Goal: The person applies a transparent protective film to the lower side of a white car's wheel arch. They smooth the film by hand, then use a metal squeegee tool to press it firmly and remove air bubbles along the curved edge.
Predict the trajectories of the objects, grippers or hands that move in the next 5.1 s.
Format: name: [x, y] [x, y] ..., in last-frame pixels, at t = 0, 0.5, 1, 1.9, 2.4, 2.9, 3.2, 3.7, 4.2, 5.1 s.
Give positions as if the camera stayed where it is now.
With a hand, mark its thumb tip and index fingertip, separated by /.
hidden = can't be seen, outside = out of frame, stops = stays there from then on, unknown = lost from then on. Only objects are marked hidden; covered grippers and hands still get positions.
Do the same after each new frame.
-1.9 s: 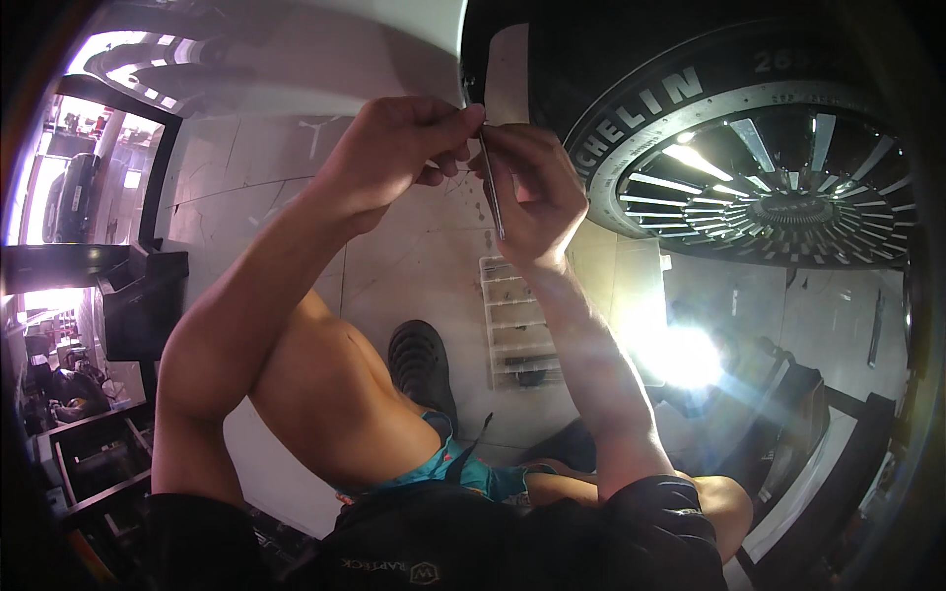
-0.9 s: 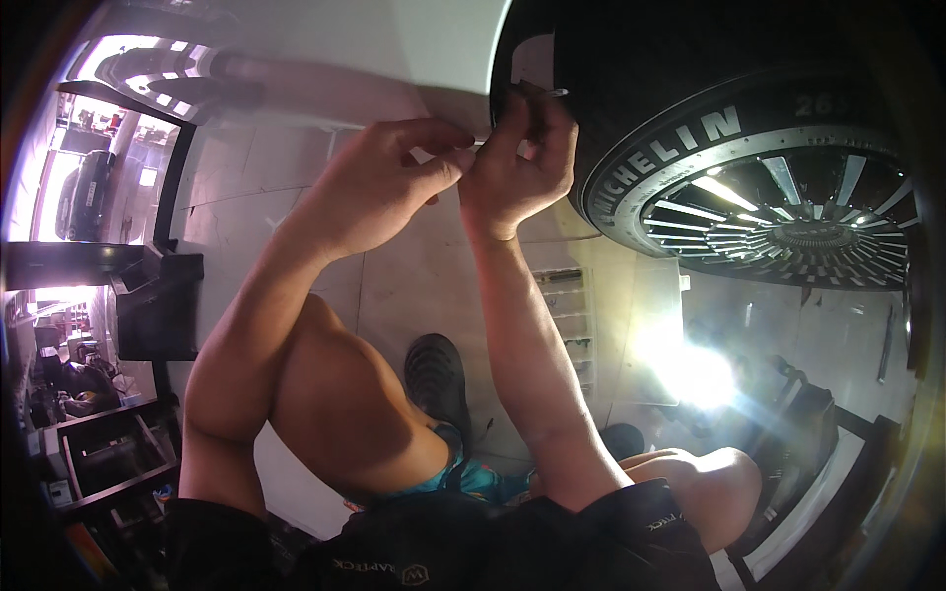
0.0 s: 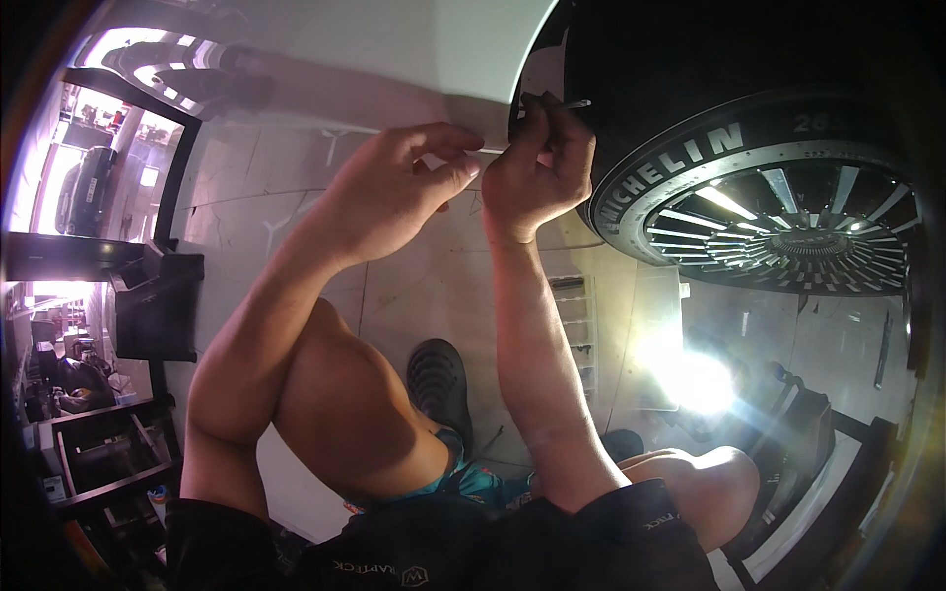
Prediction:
L-shaped metal hex key: [559, 106] [549, 98] [538, 86] [516, 64] [531, 45] [517, 39] hidden hidden hidden [559, 137]
left hand: [473, 163]/[476, 148] [458, 164]/[467, 150] [478, 183]/[486, 144] [467, 260]/[521, 180] [515, 195]/[548, 126] [541, 155]/[522, 156] [542, 150]/[524, 152] [434, 244]/[486, 194] [437, 223]/[456, 179] [461, 162]/[461, 145]
right hand: [538, 109]/[540, 105] [537, 111]/[539, 105] [527, 105]/[551, 80] [509, 104]/[524, 90] [507, 100]/[519, 97] [485, 109]/[495, 108] [478, 121]/[483, 123] [518, 139]/[516, 121] [527, 136]/[523, 121] [534, 142]/[525, 130]

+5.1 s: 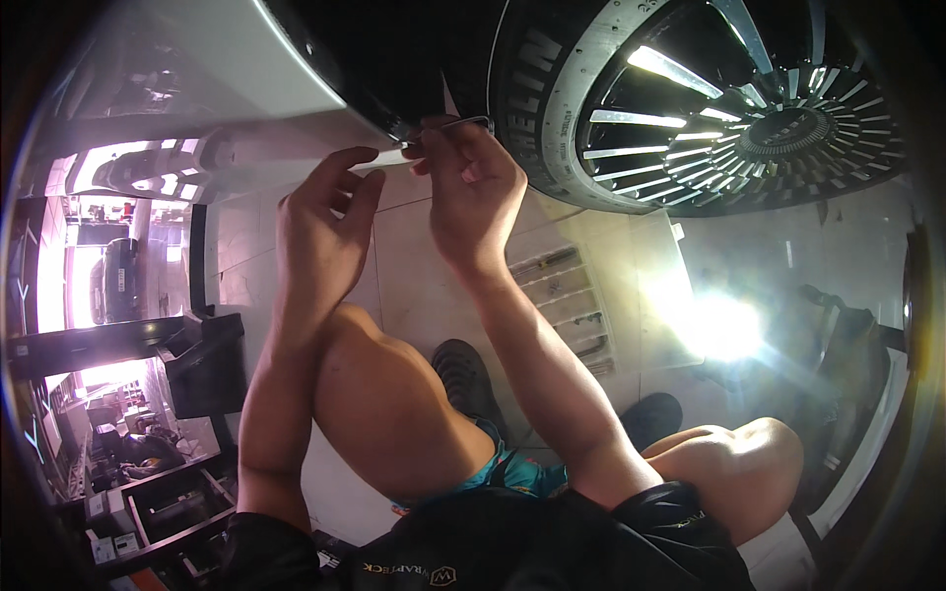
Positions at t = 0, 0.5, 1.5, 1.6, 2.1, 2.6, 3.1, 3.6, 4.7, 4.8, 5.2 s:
L-shaped metal hex key: [451, 126] [452, 129] [438, 141] [439, 142] [441, 147] [457, 149] [445, 142] [432, 140] [436, 162] [436, 163] [422, 144]
left hand: [374, 181]/[375, 166] [366, 191]/[375, 170] [397, 209]/[412, 175] [388, 214]/[403, 177] [452, 290]/[466, 256] [441, 174]/[478, 180] [432, 146]/[462, 124] [430, 146]/[449, 117] [423, 140]/[419, 110] [422, 141]/[417, 111] [425, 133]/[421, 100]
right hand: [426, 140]/[420, 132] [435, 129]/[423, 120] [454, 169]/[444, 128] [456, 170]/[444, 125] [441, 165]/[436, 150] [473, 165]/[467, 158] [444, 158]/[447, 154] [434, 150]/[428, 153] [438, 185]/[436, 159] [440, 192]/[432, 164] [439, 176]/[417, 155]

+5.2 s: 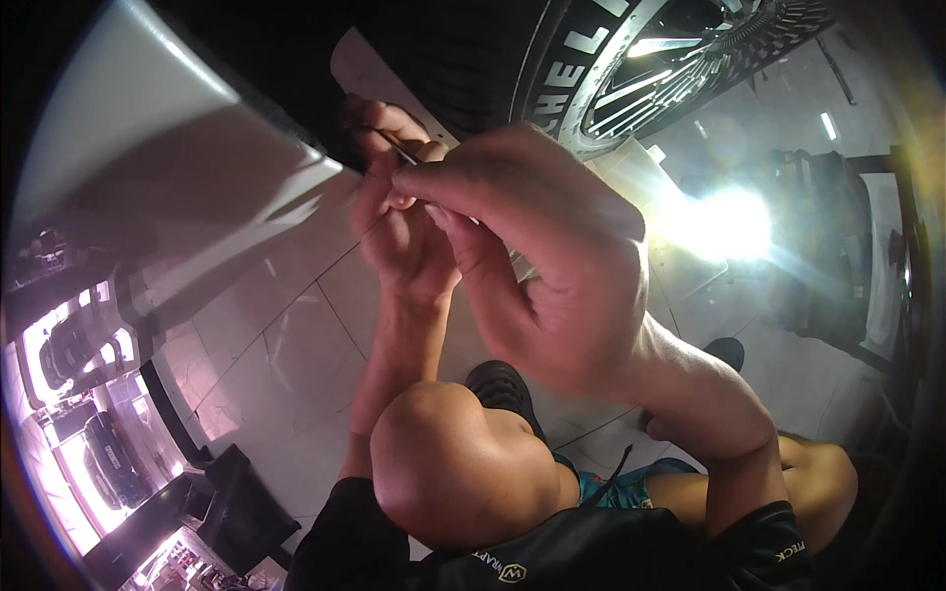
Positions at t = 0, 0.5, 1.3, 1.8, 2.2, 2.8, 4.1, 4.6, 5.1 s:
L-shaped metal hex key: [406, 157] [398, 156] [399, 161] [401, 165] [396, 201] hidden [332, 76] hidden hidden
left hand: [367, 151]/[344, 108] [376, 158]/[339, 104] [369, 157]/[333, 106] [365, 146]/[335, 116] [365, 159]/[356, 107] [386, 162]/[416, 126] [393, 192]/[427, 154] [392, 194]/[427, 159] [439, 284]/[426, 275]
right hand: [452, 198]/[410, 177] [441, 215]/[401, 179] [444, 217]/[405, 185] [448, 230]/[410, 194] [416, 216]/[373, 175] [355, 90]/[315, 62] [382, 169]/[351, 124] [382, 183]/[377, 168] [515, 211]/[513, 209]

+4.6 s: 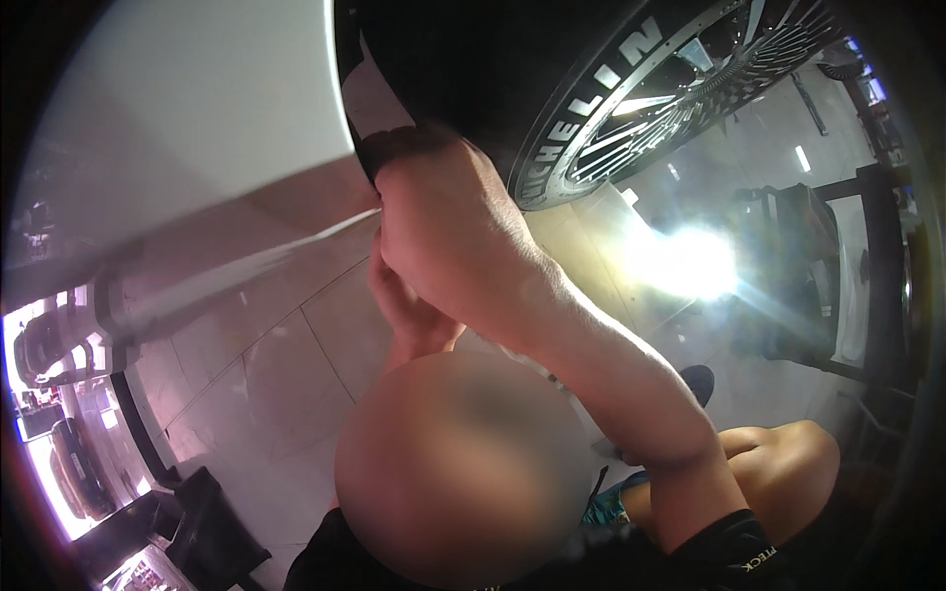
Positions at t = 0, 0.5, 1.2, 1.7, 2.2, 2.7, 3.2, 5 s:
L-shaped metal hex key: hidden hidden [425, 351] [389, 323] [377, 180] [368, 186] [381, 196] [370, 179]
left hand: [390, 225]/[426, 195] [419, 318]/[407, 308] [433, 354]/[428, 355] [390, 337]/[378, 338] [382, 257]/[348, 237] [373, 257]/[359, 237] [359, 247]/[352, 231] [356, 202]/[367, 147]
right hand: [390, 214]/[386, 199] [499, 248]/[496, 247] [473, 336]/[471, 335] [412, 340]/[398, 316] [400, 206]/[386, 214] [395, 206]/[380, 197] [395, 218]/[375, 243] [392, 199]/[382, 188]

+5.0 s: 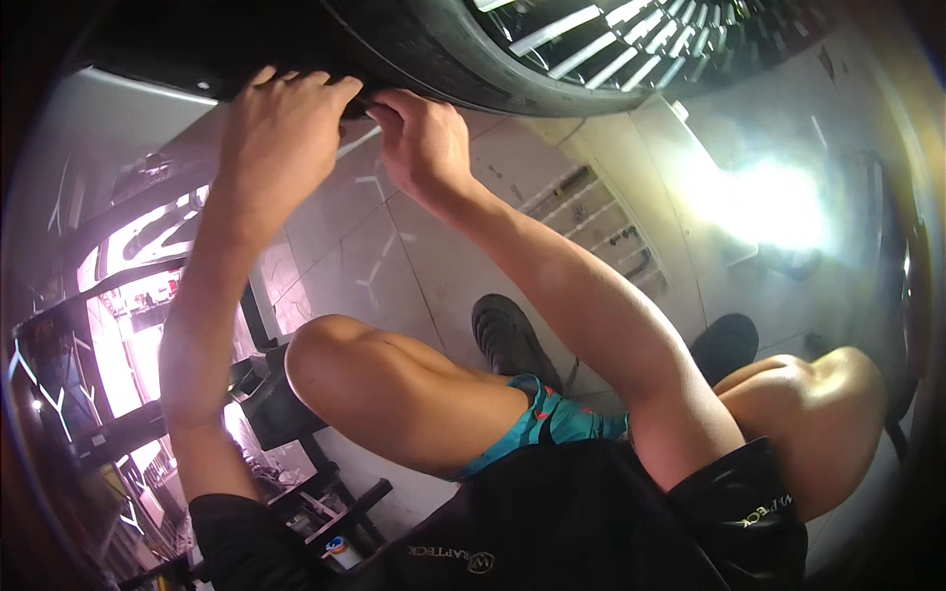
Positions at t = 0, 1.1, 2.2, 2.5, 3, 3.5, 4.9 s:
L-shaped metal hex key: [362, 100] [364, 113] [327, 130] [364, 99] hidden hidden [360, 100]
left hand: [331, 120]/[339, 84] [331, 90]/[312, 90] [328, 91]/[320, 92] [335, 96]/[322, 97] [329, 90]/[314, 95] stops
right hand: [380, 112]/[376, 105] [384, 105]/[380, 92] [320, 162]/[328, 171] [398, 114]/[394, 109] [350, 97]/[343, 86] [347, 95]/[326, 78] [395, 118]/[383, 103]

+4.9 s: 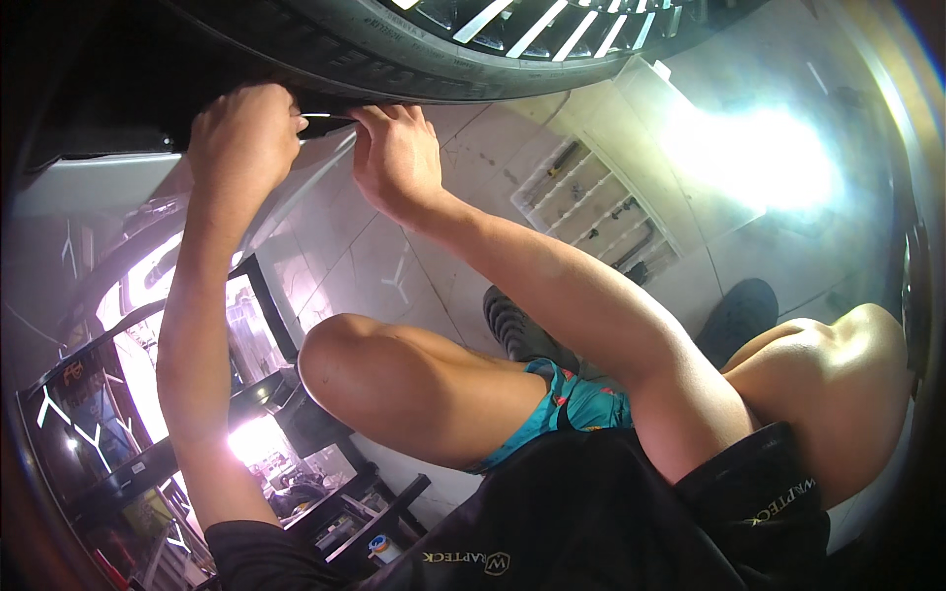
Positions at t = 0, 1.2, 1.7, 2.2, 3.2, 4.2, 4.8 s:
right hand: [366, 127]/[353, 114] [355, 201]/[372, 135] [371, 160]/[394, 110] [362, 177]/[391, 120] [388, 174]/[408, 116] [376, 171]/[375, 118] [352, 119]/[345, 107]

